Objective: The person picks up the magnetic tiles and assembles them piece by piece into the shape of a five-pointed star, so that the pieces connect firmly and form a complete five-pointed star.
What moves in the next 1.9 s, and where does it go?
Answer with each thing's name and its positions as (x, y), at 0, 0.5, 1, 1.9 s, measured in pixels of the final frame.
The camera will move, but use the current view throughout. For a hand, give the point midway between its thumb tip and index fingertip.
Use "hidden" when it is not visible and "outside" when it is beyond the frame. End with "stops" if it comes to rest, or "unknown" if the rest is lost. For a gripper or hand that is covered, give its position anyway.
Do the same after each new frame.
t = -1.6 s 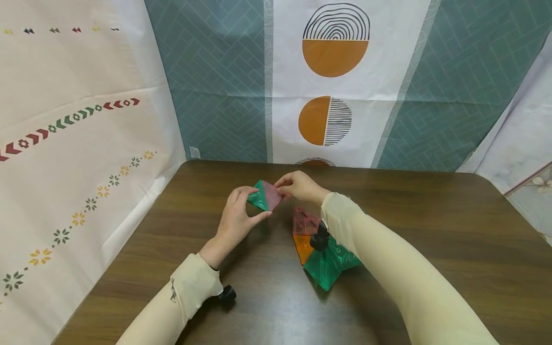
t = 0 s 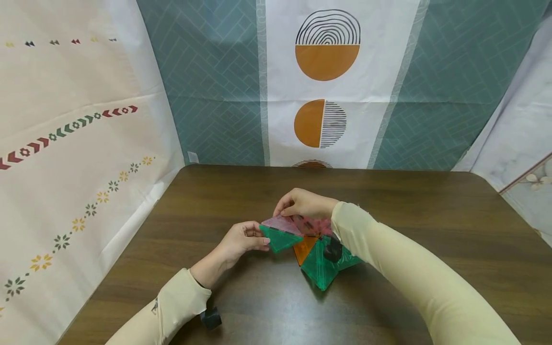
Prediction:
green and pink magnetic tile piece: (280, 235) (287, 246) (290, 248) (296, 251)
left hand: (265, 239) (273, 255) (276, 257) (282, 258)
right hand: (275, 216) (275, 228) (276, 235) (278, 241)

